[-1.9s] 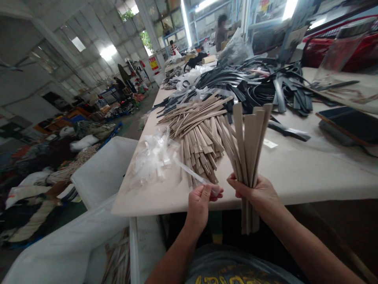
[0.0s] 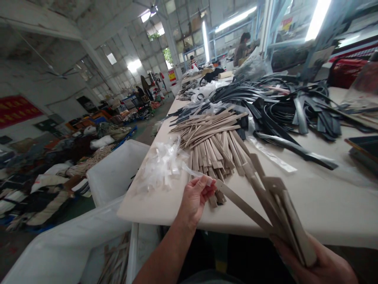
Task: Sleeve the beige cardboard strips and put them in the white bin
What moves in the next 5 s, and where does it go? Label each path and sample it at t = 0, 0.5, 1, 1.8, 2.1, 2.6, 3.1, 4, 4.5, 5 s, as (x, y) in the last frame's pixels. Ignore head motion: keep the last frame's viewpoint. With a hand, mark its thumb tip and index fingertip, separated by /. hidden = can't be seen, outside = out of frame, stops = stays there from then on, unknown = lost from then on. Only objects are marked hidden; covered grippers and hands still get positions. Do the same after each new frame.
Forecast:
bundle of beige cardboard strips: (282, 213) hidden hidden (253, 201) (248, 201) (241, 197) (234, 198) (240, 190) (234, 193) (225, 199)
beige cardboard strip: (248, 209) (233, 204) (233, 205) (230, 206) (228, 206) (225, 203) (217, 197) (216, 192) (213, 196) (208, 195)
clear plastic sleeve: (196, 174) (192, 175) (195, 175) (199, 169) (201, 174) (197, 174) (200, 174) (190, 164) (194, 176) (197, 182)
left hand: (206, 176)/(209, 181) (208, 180)/(210, 183) (214, 185)/(216, 188) (212, 184)/(215, 185) (220, 189)/(223, 190) (210, 183)/(216, 186) (217, 194)/(222, 196) (215, 188)/(220, 187) (205, 184)/(209, 185) (205, 188)/(208, 190)

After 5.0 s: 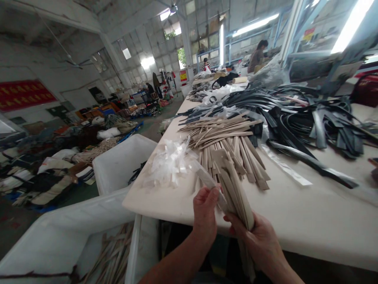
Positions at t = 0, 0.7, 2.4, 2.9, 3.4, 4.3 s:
bundle of beige cardboard strips: (237, 204) (244, 204) hidden hidden (277, 196) (237, 202)
beige cardboard strip: (220, 197) (223, 204) (87, 229) hidden hidden hidden
clear plastic sleeve: (210, 183) (221, 200) (87, 229) hidden hidden hidden
left hand: (218, 189)/(220, 192) (220, 194)/(222, 192) (87, 207)/(89, 209) unknown

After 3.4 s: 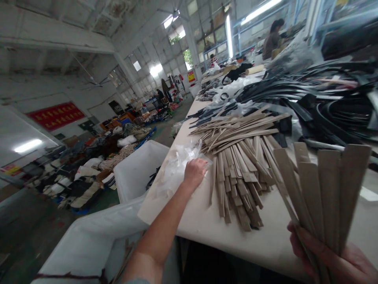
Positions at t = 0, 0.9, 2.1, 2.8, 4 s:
bundle of beige cardboard strips: (325, 217) (266, 226) (248, 224) (317, 269) (290, 234)
beige cardboard strip: hidden hidden hidden (280, 242) (249, 221)
clear plastic sleeve: hidden (234, 244) (253, 257) (225, 195) (235, 208)
left hand: (209, 168)/(211, 164) (243, 256)/(253, 257) (262, 261)/(270, 275) (234, 200)/(236, 202) (258, 226)/(264, 227)
right hand: (297, 229)/(292, 228) (252, 235)/(253, 240) (259, 245)/(267, 254) outside/(307, 280) (278, 263)/(282, 277)

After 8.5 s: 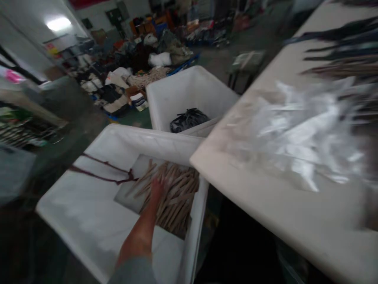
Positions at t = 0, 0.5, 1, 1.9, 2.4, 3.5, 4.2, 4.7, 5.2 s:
left hand: (169, 182)/(166, 176) (178, 146)/(181, 147) (377, 198)/outside outside outside unknown

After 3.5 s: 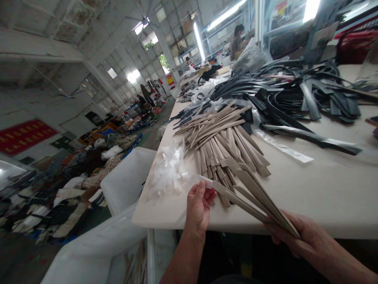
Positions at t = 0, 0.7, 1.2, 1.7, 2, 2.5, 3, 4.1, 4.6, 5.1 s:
bundle of beige cardboard strips: (263, 201) (259, 206) (247, 200) (238, 200) (236, 201) (229, 200) (223, 198) hidden (266, 187) (262, 193)
beige cardboard strip: (243, 205) (241, 208) (231, 206) (222, 200) (219, 200) (214, 201) (209, 199) (87, 242) hidden hidden
clear plastic sleeve: (201, 181) (199, 182) (211, 186) (212, 190) (212, 195) (211, 200) (214, 207) (87, 242) hidden hidden
left hand: (204, 182)/(206, 184) (204, 183)/(206, 186) (216, 193)/(217, 196) (216, 194)/(219, 195) (207, 191)/(210, 189) (193, 185)/(196, 184) (203, 193)/(206, 191) (98, 238)/(98, 242) (158, 188)/(159, 186) (187, 173)/(188, 173)
right hand: (267, 225)/(275, 240) (266, 230)/(273, 241) (247, 226)/(249, 237) (241, 221)/(248, 236) (237, 222)/(244, 234) (233, 220)/(239, 231) (226, 219)/(233, 230) unknown

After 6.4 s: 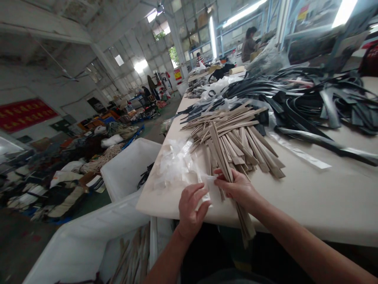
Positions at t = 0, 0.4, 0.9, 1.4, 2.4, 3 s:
bundle of beige cardboard strips: (230, 180) (229, 168) (268, 174) (274, 194) (263, 192) (269, 192)
clear plastic sleeve: (207, 186) (213, 181) (213, 173) (217, 163) (223, 166) (225, 158)
beige cardboard strip: hidden hidden hidden hidden (246, 192) (244, 182)
left hand: (205, 200)/(208, 190) (227, 197)/(228, 199) (219, 175)/(218, 178) (214, 160)/(218, 162) (240, 180)/(238, 183) (247, 181)/(247, 180)
right hand: (215, 180)/(214, 174) (221, 181)/(218, 174) (256, 175)/(247, 184) (272, 213)/(272, 234) (267, 210)/(265, 227) (265, 206)/(268, 226)

